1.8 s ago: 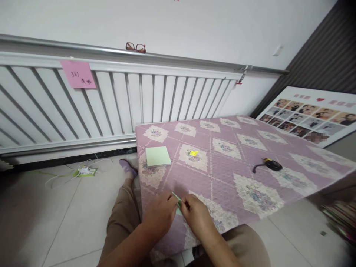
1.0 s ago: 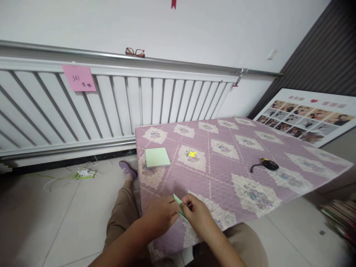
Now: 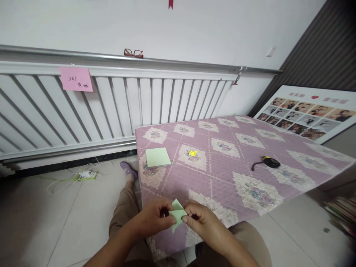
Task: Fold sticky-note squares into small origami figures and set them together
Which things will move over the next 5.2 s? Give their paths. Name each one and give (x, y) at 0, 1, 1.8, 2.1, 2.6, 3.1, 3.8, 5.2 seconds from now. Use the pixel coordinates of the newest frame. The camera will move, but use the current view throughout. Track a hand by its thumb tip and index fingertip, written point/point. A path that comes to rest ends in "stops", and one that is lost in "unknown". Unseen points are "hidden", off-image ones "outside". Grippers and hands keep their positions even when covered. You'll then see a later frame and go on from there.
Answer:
left hand: (173, 219)/(170, 218) (185, 215)/(183, 222) (180, 222)/(181, 228) (173, 209)/(170, 217) (172, 202)/(171, 207) (177, 203)/(176, 206) (178, 199)/(177, 200) (174, 213)/(175, 213)
right hand: (183, 215)/(186, 223) (183, 206)/(183, 204) (186, 202)/(189, 214) (184, 203)/(185, 212) (185, 214)/(187, 225) (185, 218)/(180, 211) (184, 222)/(179, 210) (185, 213)/(180, 211)

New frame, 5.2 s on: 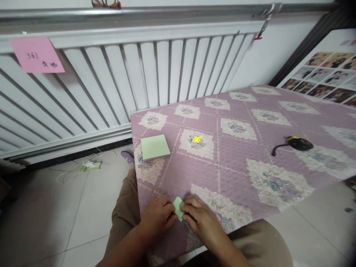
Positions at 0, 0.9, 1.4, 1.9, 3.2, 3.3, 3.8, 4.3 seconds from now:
left hand: (173, 214)/(174, 213) (173, 210)/(175, 205) (174, 211)/(175, 208) stops
right hand: (185, 214)/(179, 212) (186, 208)/(182, 202) (187, 208)/(186, 210) (187, 208)/(182, 207) (186, 208)/(182, 207) (186, 208)/(183, 207) (188, 208)/(186, 210) (186, 208)/(182, 203)

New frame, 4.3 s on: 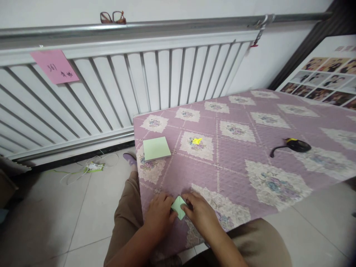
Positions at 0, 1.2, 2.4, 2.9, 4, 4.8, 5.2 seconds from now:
folded light green origami paper: (179, 207) (178, 223) (173, 217) (169, 221) (168, 227) (173, 213) (177, 214)
left hand: (173, 212)/(174, 206) (177, 220)/(177, 223) (170, 217)/(169, 222) (166, 208)/(163, 216) (171, 211)/(169, 218) (166, 205)/(167, 219) (173, 217)/(169, 225)
right hand: (186, 206)/(182, 202) (178, 215)/(181, 222) (177, 218)/(180, 225) (182, 218)/(178, 213) (172, 222)/(168, 212) (176, 212)/(177, 217) (183, 205)/(182, 206)

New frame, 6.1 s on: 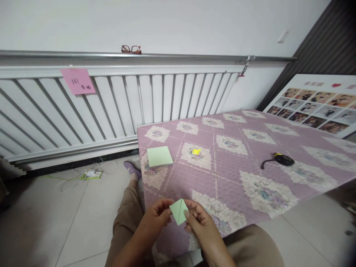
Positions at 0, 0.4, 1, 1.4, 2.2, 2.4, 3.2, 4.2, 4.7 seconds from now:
folded light green origami paper: (179, 211) (180, 208) (178, 213) (177, 214) (176, 214) (177, 215) (176, 213) (176, 220) (176, 217)
left hand: (174, 211)/(175, 204) (173, 211)/(175, 210) (174, 210)/(172, 215) (175, 209)/(174, 209) (172, 210)/(173, 206) (173, 215)/(174, 207) (172, 210)/(173, 217) (172, 219)/(175, 219) (171, 217)/(174, 213)
right hand: (184, 209)/(182, 201) (187, 208)/(183, 204) (183, 209)/(186, 222) (182, 209)/(187, 223) (181, 215)/(179, 210) (182, 213)/(179, 210) (184, 214)/(179, 214) (179, 216)/(179, 220) (182, 215)/(179, 215)

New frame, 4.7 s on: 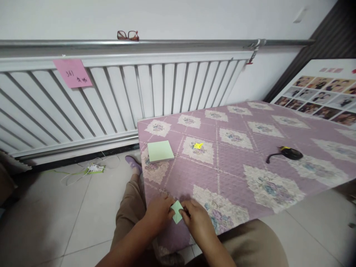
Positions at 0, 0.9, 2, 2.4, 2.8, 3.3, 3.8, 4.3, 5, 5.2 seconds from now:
right hand: (184, 210)/(180, 209) (183, 211)/(183, 213) (183, 211)/(184, 213) (182, 211)/(184, 213) (184, 208)/(182, 208) (183, 218)/(178, 210) (182, 217)/(178, 210) (182, 213)/(180, 213) (182, 208)/(185, 213) (181, 207)/(185, 213)

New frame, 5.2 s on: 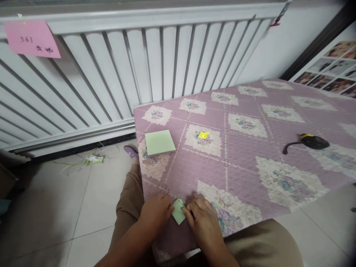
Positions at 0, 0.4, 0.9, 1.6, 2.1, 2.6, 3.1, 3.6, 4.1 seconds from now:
left hand: (171, 205)/(170, 208) (172, 204)/(169, 207) (171, 205)/(168, 207) (173, 211)/(176, 210) (167, 217)/(173, 209) (170, 211)/(171, 212) (171, 209)/(172, 208) (173, 211)/(178, 212) (172, 211)/(174, 210)
right hand: (184, 207)/(188, 214) (184, 205)/(188, 213) (184, 205)/(189, 213) (186, 207)/(185, 210) (187, 223)/(182, 212) (185, 213)/(185, 213) (185, 211)/(183, 210) (187, 213)/(185, 222) (185, 213)/(185, 220)

